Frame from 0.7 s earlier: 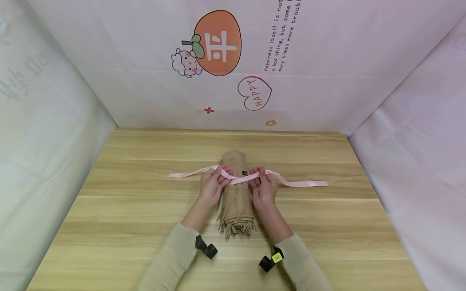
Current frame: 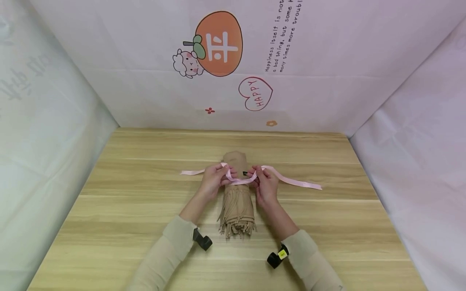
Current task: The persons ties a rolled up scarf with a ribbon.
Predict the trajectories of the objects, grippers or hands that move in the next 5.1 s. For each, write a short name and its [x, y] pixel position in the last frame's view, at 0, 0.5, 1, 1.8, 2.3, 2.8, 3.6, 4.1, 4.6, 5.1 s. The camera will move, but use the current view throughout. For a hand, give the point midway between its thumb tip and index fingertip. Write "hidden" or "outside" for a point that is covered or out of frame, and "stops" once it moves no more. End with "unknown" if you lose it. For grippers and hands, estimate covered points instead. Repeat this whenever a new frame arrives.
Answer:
pink ribbon: [238, 182] [238, 182] [238, 182] [238, 183] [234, 178] [235, 176] [236, 175] [238, 171] stops
left hand: [235, 167] [240, 167] [244, 172] [244, 173] [245, 172] [246, 172] [246, 171] [244, 169] stops
right hand: [260, 166] [255, 164] [248, 162] [243, 163] [245, 166] [243, 165] [242, 165] [246, 168] [244, 163] [248, 162]

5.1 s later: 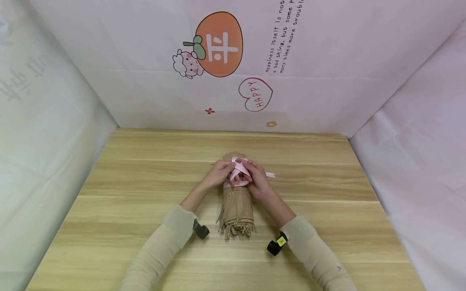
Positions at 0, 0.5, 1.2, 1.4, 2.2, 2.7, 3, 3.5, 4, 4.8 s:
right hand: [248, 163] [249, 161] [252, 160] [253, 160] [255, 160] [254, 159] [252, 162] [245, 175] [245, 170] [242, 167]

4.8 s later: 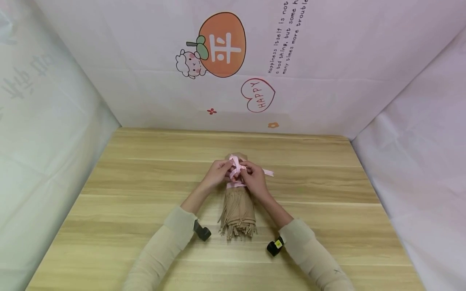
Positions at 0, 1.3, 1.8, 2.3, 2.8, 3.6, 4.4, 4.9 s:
right hand: [244, 168] [249, 162] [249, 162] [254, 159] [250, 160] [256, 159] [263, 163] [262, 164]

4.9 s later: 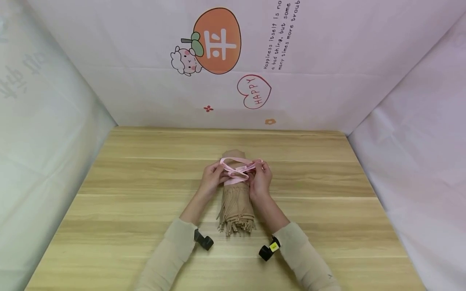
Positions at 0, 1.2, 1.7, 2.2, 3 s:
left hand: [232, 166] [218, 171] [210, 173] [203, 174] [197, 171]
right hand: [260, 161] [264, 165] [272, 168] [278, 169] [282, 170]

